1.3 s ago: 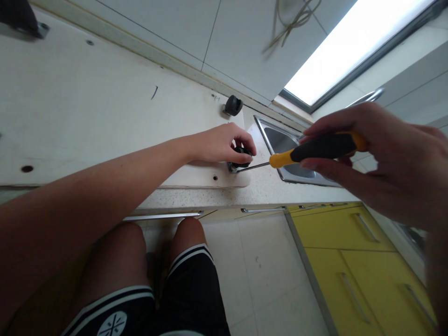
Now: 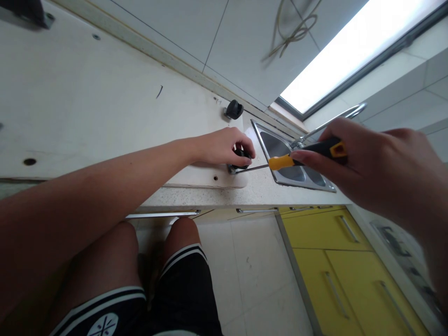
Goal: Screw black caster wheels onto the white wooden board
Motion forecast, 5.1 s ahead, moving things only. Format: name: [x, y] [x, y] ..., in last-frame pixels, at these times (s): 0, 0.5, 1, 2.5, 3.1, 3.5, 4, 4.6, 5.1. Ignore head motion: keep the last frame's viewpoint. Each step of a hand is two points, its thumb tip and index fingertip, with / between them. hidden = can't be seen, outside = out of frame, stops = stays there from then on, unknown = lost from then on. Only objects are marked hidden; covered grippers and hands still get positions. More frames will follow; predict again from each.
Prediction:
yellow and black screwdriver: [298, 158] [297, 164] hidden [265, 149] [267, 151] [285, 160] [345, 294] [358, 323] [341, 261]
small dark screw: hidden hidden hidden hidden hidden hidden [327, 304] [278, 314] [264, 206]
right hand: [301, 164]/[322, 151] [296, 181]/[309, 158] unknown

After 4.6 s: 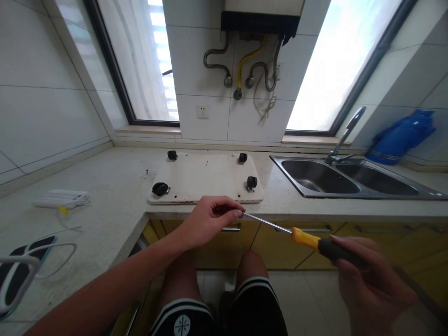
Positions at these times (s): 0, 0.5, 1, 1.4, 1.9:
yellow and black screwdriver: [319, 245] [325, 224] [293, 151] [245, 138] [238, 151]
small dark screw: [243, 213] [255, 195] [244, 168] [240, 168] [240, 165]
left hand: [244, 213]/[246, 212] [254, 193]/[259, 190] [274, 210]/[280, 199] [271, 210]/[276, 199] [270, 210]/[274, 201]
right hand: [334, 257]/[338, 243] [335, 231]/[351, 223] [308, 144]/[309, 139] [245, 123]/[242, 126] [240, 122]/[236, 135]

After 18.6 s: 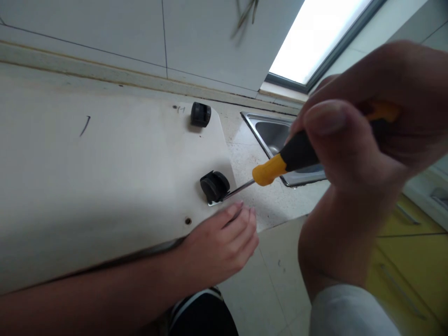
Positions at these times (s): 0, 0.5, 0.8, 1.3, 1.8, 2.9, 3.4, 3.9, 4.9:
yellow and black screwdriver: [290, 159] [276, 163] [286, 169] outside outside hidden hidden hidden outside
black caster wheel: [214, 187] [214, 187] [214, 187] [214, 187] [214, 185] [217, 198] stops
left hand: [251, 247]/[252, 225] [251, 247]/[249, 228] [251, 248]/[250, 228] [254, 252]/[254, 239] [228, 190]/[220, 165] outside outside unknown
right hand: [290, 108]/[297, 134] [246, 175]/[284, 139] [266, 186]/[296, 146] unknown

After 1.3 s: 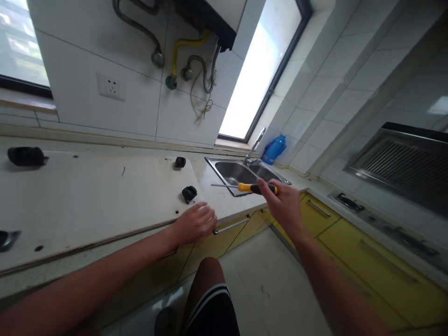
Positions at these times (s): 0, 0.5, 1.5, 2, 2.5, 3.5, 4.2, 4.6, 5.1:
yellow and black screwdriver: [249, 188] [238, 301] hidden hidden hidden [250, 273] [249, 229] [234, 147] [207, 135]
small dark screw: hidden hidden hidden hidden hidden [210, 245] [211, 195] [201, 137] [197, 155]
left hand: [212, 222]/[213, 218] [197, 193]/[192, 184] [27, 159]/[20, 163] outside [30, 153]/[8, 154] [211, 244]/[211, 241] [204, 186]/[203, 172] [188, 169]/[189, 161] [179, 165]/[187, 157]
right hand: [256, 180]/[266, 196] [251, 300]/[235, 316] unknown

